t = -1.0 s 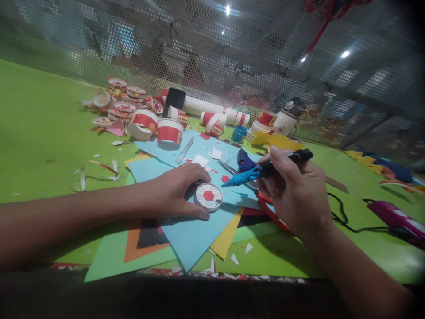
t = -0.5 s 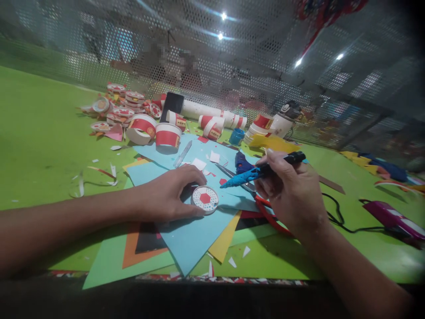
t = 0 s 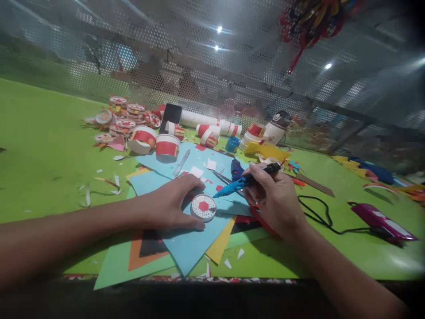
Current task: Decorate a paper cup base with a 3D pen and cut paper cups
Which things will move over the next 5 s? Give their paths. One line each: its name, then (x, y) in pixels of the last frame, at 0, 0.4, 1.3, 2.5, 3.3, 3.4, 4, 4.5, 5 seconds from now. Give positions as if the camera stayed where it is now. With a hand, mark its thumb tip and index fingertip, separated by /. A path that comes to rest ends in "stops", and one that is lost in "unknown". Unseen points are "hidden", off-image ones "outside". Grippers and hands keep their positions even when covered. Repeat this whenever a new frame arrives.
black marker pen with blue-coated tip: (247, 181) (239, 182) hidden (248, 128) (245, 127) (246, 128) (266, 124) (247, 173) (232, 186)
left hand: (204, 226)/(205, 190) (203, 221)/(211, 198) (198, 223)/(209, 204) (197, 222)/(205, 208) (199, 221)/(205, 208) (199, 221)/(205, 209) (200, 223)/(207, 203) (203, 224)/(210, 199) (204, 226)/(210, 200)

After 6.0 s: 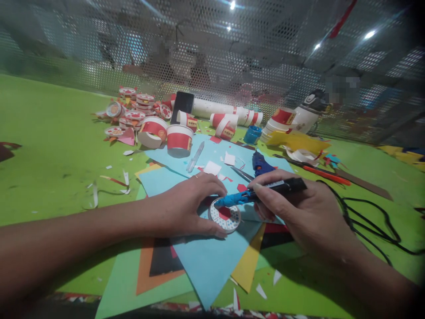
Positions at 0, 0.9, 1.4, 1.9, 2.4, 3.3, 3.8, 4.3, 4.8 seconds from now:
black marker pen with blue-coated tip: (260, 192) (257, 204) (278, 197) (261, 198) (258, 198) (267, 200) (267, 200) (262, 200) (257, 208)
right hand: (251, 190)/(252, 195) (248, 201)/(249, 205) (268, 189)/(267, 193) (253, 195)/(253, 196) (251, 196)/(252, 198) (260, 197)/(259, 199) (258, 197)/(258, 199) (252, 198)/(254, 197) (246, 209)/(245, 207)

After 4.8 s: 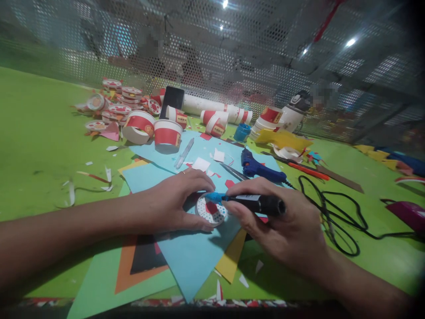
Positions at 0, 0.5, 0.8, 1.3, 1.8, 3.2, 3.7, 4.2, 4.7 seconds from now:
black marker pen with blue-coated tip: (240, 201) (262, 195) (250, 193) (246, 193) (246, 190) (263, 193) (255, 190) (252, 188) (247, 189)
right hand: (229, 202)/(229, 201) (249, 189)/(250, 192) (242, 190)/(241, 191) (239, 192)/(239, 192) (235, 190)/(237, 192) (252, 183)/(255, 195) (247, 180)/(249, 191) (242, 179)/(246, 191) (238, 184)/(239, 191)

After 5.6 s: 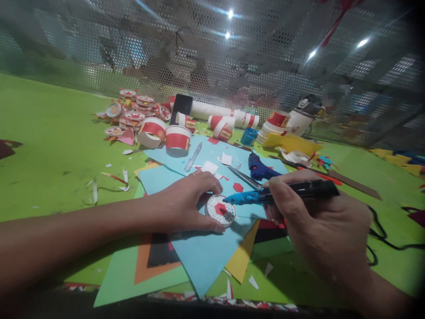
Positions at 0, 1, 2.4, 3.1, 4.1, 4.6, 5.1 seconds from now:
black marker pen with blue-coated tip: (278, 193) (258, 192) (252, 204) (262, 197) (255, 196) (254, 191) (264, 189)
right hand: (267, 182)/(269, 196) (251, 189)/(249, 195) (245, 207)/(238, 207) (254, 194)/(252, 199) (246, 196)/(244, 199) (244, 189)/(245, 195) (256, 182)/(257, 194)

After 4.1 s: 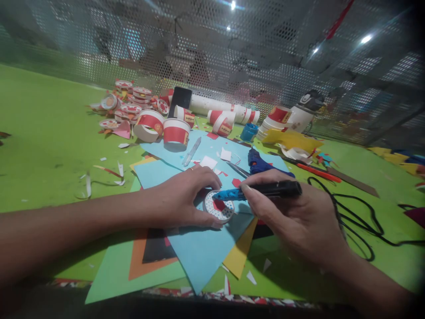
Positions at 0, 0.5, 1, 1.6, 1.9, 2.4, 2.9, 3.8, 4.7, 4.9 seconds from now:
black marker pen with blue-coated tip: (255, 191) (254, 187) (264, 184) (257, 185) (256, 186) (255, 185) (278, 178) (259, 185) stops
right hand: (246, 191)/(244, 195) (243, 185)/(244, 191) (256, 177)/(257, 190) (248, 182)/(249, 190) (246, 183)/(248, 190) (241, 180)/(247, 192) (267, 166)/(268, 184) (251, 179)/(252, 191) stops

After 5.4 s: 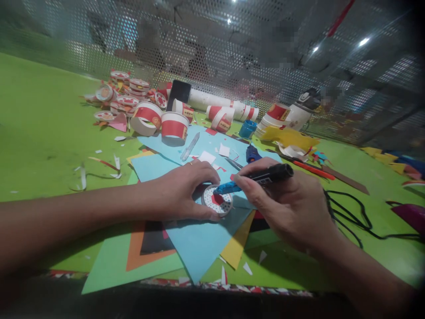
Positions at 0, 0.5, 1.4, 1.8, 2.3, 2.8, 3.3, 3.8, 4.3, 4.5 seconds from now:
black marker pen with blue-coated tip: (250, 181) (283, 169) (255, 181) (254, 181) (252, 175) (251, 176) (273, 173) (297, 156) (281, 156) (283, 155)
left hand: (219, 219)/(221, 191) (221, 220)/(219, 191) (220, 221)/(220, 190) (220, 221)/(221, 190) (222, 220)/(220, 190) (220, 219)/(219, 189) (220, 219)/(219, 189) (220, 218)/(216, 186) (220, 227)/(222, 181) (218, 224)/(220, 191)
right hand: (237, 180)/(240, 185) (265, 167)/(262, 176) (246, 177)/(245, 186) (246, 178)/(245, 184) (243, 167)/(249, 189) (241, 166)/(246, 184) (266, 155)/(265, 178) (295, 138)/(292, 169) (281, 137)/(283, 167) (283, 137)/(284, 169)

